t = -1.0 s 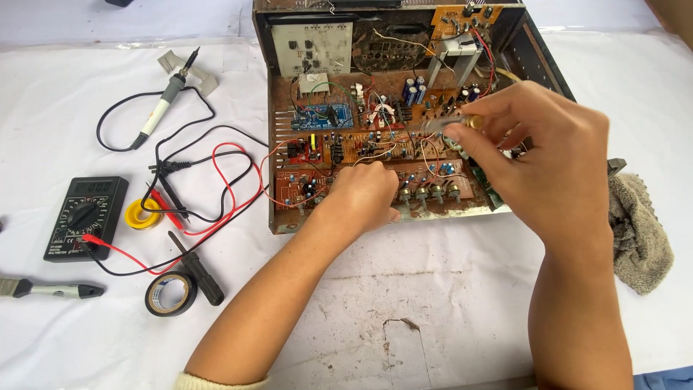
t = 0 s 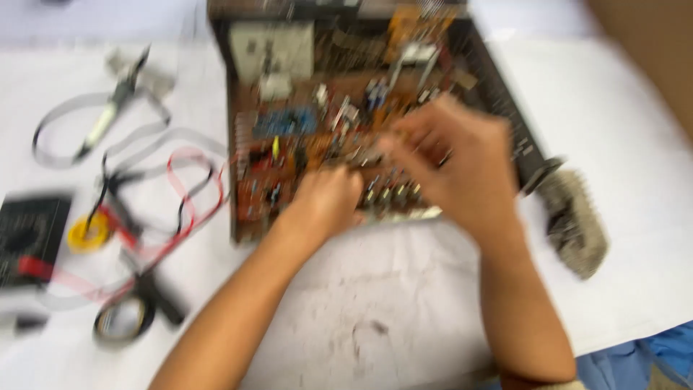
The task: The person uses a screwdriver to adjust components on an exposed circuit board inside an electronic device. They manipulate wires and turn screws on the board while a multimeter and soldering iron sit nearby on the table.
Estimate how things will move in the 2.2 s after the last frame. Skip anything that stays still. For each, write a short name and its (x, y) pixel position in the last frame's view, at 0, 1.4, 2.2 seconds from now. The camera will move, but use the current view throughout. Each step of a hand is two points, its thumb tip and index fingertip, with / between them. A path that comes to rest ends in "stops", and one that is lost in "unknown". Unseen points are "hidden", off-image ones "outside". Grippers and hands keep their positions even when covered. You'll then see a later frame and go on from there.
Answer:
small clear screwdriver with yellow end: (388, 141) (376, 124) (363, 146)
left hand: (363, 221)/(341, 203) (348, 227)/(364, 212) (418, 315)/(400, 304)
right hand: (379, 138)/(394, 141) (372, 119)/(387, 111) (363, 151)/(371, 138)

